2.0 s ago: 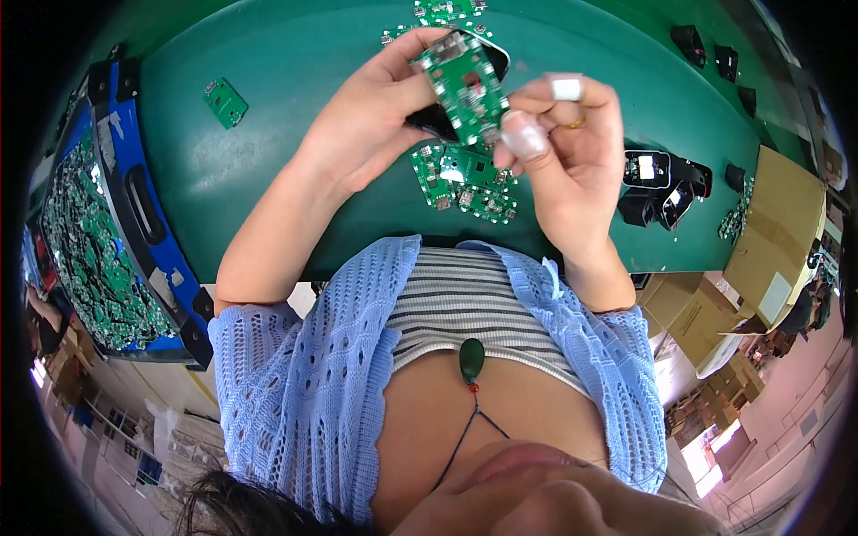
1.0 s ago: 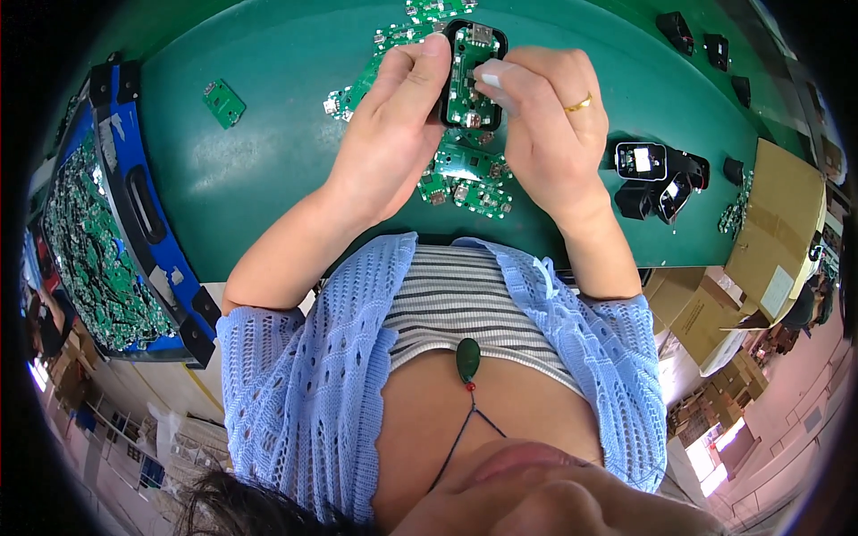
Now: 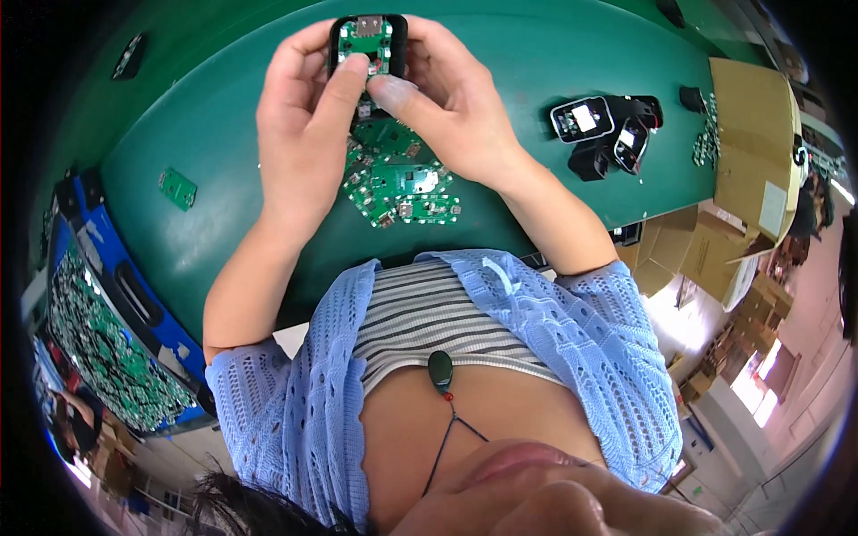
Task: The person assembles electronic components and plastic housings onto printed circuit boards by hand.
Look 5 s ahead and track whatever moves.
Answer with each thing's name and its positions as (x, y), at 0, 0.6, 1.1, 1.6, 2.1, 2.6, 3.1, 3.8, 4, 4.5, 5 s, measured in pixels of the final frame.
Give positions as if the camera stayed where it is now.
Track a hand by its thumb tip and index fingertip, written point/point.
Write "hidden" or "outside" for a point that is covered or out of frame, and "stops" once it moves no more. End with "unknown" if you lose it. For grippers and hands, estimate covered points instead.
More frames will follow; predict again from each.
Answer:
black plastic housing: hidden hidden (291, 64) (292, 126) (387, 150) (342, 110) (360, 105) (345, 120) (340, 125) (334, 130) (343, 129)
green circuit board: hidden hidden hidden (347, 46) (374, 74) (411, 43) (358, 122) (370, 112) (378, 116) (364, 109) (381, 122)
left hand: (359, 58)/(350, 23) outside (275, 65)/(290, 41) (277, 111)/(282, 92) (387, 135)/(395, 106) (340, 98)/(342, 83) (346, 113)/(354, 85) (362, 108)/(357, 92) (364, 115)/(355, 90) (368, 114)/(363, 94) (377, 133)/(371, 102)
right hand: (371, 83)/(371, 32) outside (412, 16)/outside (384, 39)/(375, 25) (386, 84)/(373, 47) (456, 49)/(452, 35) (421, 109)/(427, 73) (397, 120)/(399, 80) (394, 120)/(393, 99) (398, 105)/(386, 93) (399, 112)/(404, 94)

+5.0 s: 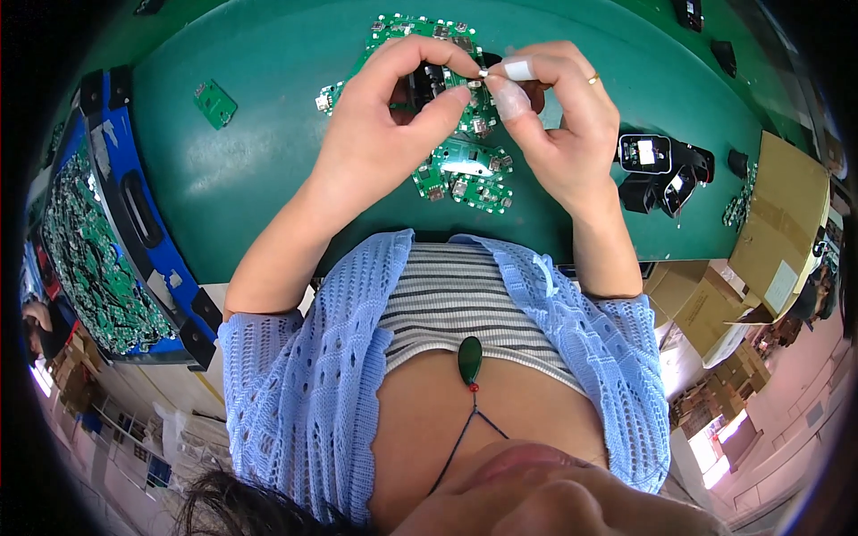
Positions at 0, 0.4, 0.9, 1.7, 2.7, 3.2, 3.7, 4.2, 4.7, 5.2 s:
black plastic housing: (426, 86) (426, 83) (431, 90) (444, 93) (434, 93) (445, 55) (456, 71) (477, 75) (460, 68) (506, 7)
green circuit board: (468, 91) (457, 71) (460, 70) (475, 87) (456, 68) (430, 106) (439, 126) (478, 78) (461, 65) (507, 5)
left hand: (462, 101)/(464, 68) (448, 92)/(451, 27) (454, 96)/(465, 34) (454, 94)/(489, 48) (422, 83)/(415, 39) (433, 58)/(442, 40) (466, 82)/(456, 49) (454, 80)/(452, 43) (455, 73)/(453, 33) (500, 0)/outside
right hand: (491, 88)/(506, 73) (484, 95)/(498, 81) (494, 109)/(490, 83) (488, 95)/(498, 75) (493, 78)/(512, 43) (488, 115)/(505, 95) (467, 154)/(452, 122) (492, 87)/(502, 74) (473, 90)/(490, 43) (544, 88)/(612, 20)

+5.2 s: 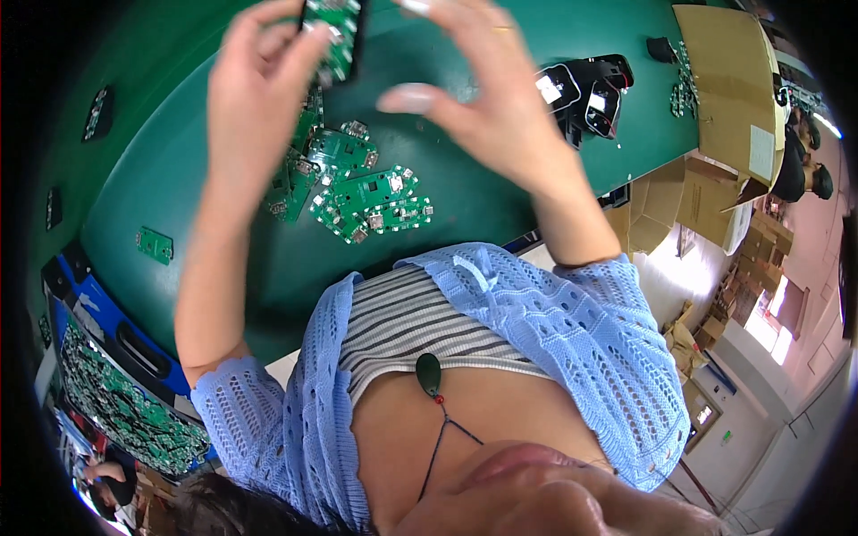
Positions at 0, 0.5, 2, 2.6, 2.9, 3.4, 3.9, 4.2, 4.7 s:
black plastic housing: (331, 33) (171, 19) hidden hidden hidden hidden hidden hidden hidden
green circuit board: (331, 31) (171, 19) hidden hidden hidden hidden hidden hidden hidden
black plastic housing: (555, 88) (509, 75) (266, 159) (295, 166) (312, 157) (307, 161) (290, 159) (289, 160) (274, 156)
green circuit board: hidden hidden (332, 146) (303, 142) (319, 133) (331, 140) (305, 134) (324, 149) (298, 138)
left hand: (318, 33)/(308, 5) outside (252, 163)/(258, 138) (282, 155)/(274, 126) (294, 156)/(293, 114) (337, 149)/(319, 117) (312, 143)/(301, 126) (311, 142)/(305, 127) (289, 142)/(251, 110)
right hand: (393, 95)/outside (528, 105)/(530, 38) (373, 124)/(334, 125) (340, 135)/(338, 78) (344, 134)/(349, 85) (333, 133)/(325, 109) (344, 131)/(334, 121) (333, 131)/(328, 113) (348, 133)/(335, 121)

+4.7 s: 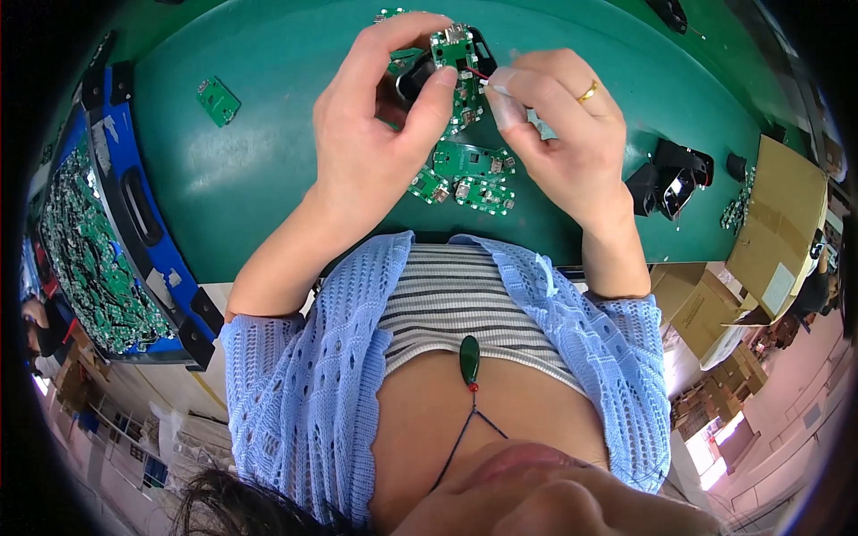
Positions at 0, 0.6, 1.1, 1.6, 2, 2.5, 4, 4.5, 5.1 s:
black plastic housing: (429, 75) (426, 85) (429, 85) (430, 87) (432, 89) (447, 95) (424, 44) (438, 61) (456, 79)
green circuit board: (459, 74) (464, 74) (476, 78) (476, 79) (476, 84) (485, 92) (453, 38) (455, 90) (480, 66)
left hand: (446, 72)/(434, 23) (451, 82)/(455, 39) (456, 72)/(465, 36) (462, 78)/(468, 43) (457, 73)/(475, 38) (470, 84)/(489, 47) (440, 61)/(428, 8) (420, 74)/(435, 37) (434, 61)/(452, 35)
right hand: (496, 99)/(501, 82) (499, 104)/(495, 89) (515, 98)/(521, 88) (511, 100)/(510, 86) (512, 111)/(491, 91) (504, 94)/(515, 78) (481, 44)/(502, 19) (495, 101)/(505, 52) (502, 86)/(503, 63)

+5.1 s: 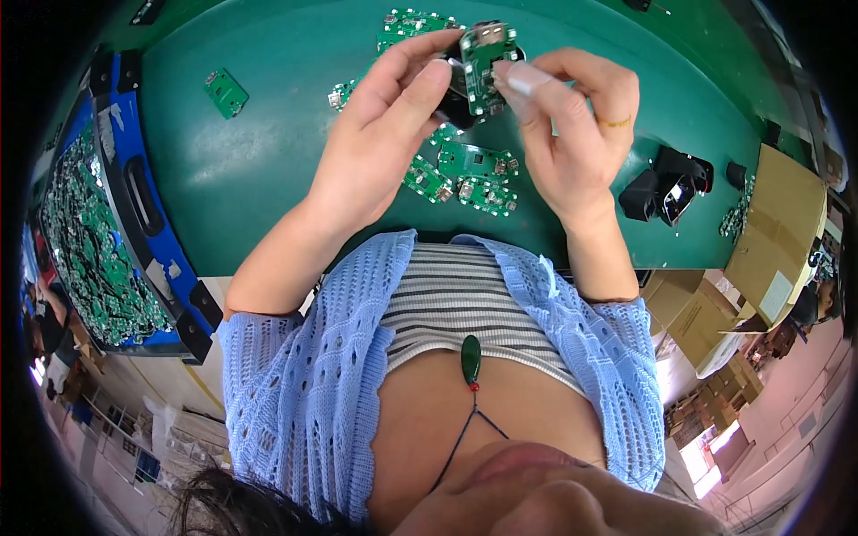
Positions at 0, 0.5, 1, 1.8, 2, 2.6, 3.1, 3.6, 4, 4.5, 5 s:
black plastic housing: (463, 80) (470, 64) (454, 53) hidden hidden hidden hidden hidden hidden hidden hidden
green circuit board: (487, 68) (475, 73) (455, 50) hidden hidden hidden hidden hidden hidden hidden hidden
black plastic housing: hidden hidden hidden hidden hidden (347, 43) (406, 47) (417, 77) (435, 58) (428, 70) (431, 76)
green circuit board: (417, 21) (417, 21) (417, 21) (417, 21) (417, 21) (411, 46) (503, 33) (447, 48) (445, 63) (458, 74) (465, 93)
left hand: (442, 62)/(460, 37) (444, 69)/(448, 30) (436, 47)/(433, 18) unknown
right hand: (508, 88)/(510, 65) (483, 85)/(502, 75) (450, 78)/(465, 26) outside outside (440, 35)/(410, 23) (537, 62)/(541, 49) (487, 69)/(490, 71) (473, 81)/(494, 77) (486, 70)/(492, 60) (483, 79)/(487, 66)

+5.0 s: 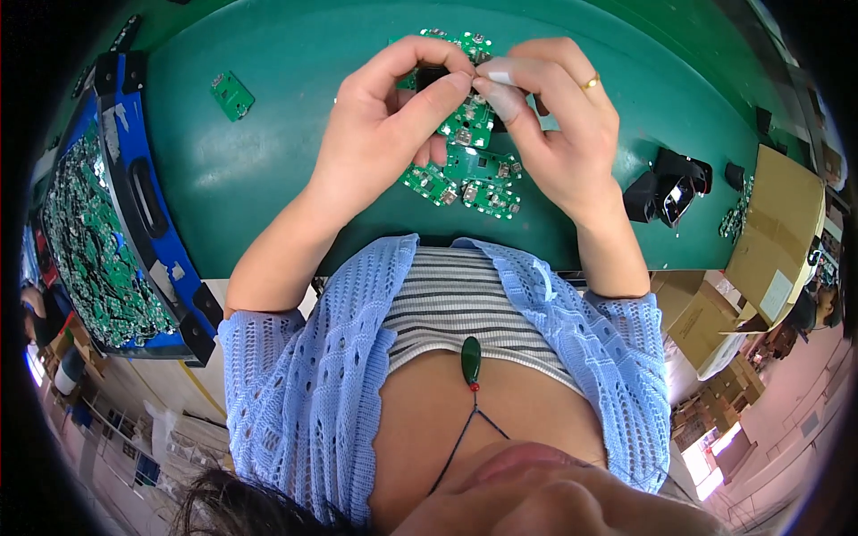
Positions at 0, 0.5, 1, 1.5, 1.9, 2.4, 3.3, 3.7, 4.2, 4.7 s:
black plastic housing: (436, 80) (439, 82) (440, 86) (474, 72) (431, 63) (456, 68) (474, 80) (443, 43) hidden hidden
green circuit board: (469, 96) (469, 79) (469, 77) (482, 75) (448, 57) (441, 105) (473, 81) (442, 41) hidden hidden
left hand: (466, 91)/(466, 73) (454, 86)/(451, 54) (461, 84)/(460, 48) (465, 88)/(483, 53) (435, 83)/(430, 46) (415, 67)/(438, 44) (434, 83)/(443, 51) (434, 39)/(433, 15) outside outside
right hand: (486, 83)/(491, 71) (491, 93)/(507, 83) (490, 94)/(497, 85) (488, 99)/(514, 93) (470, 70)/(489, 55) (472, 119)/(480, 79) (475, 92)/(494, 84) (461, 65)/(492, 8) outside outside

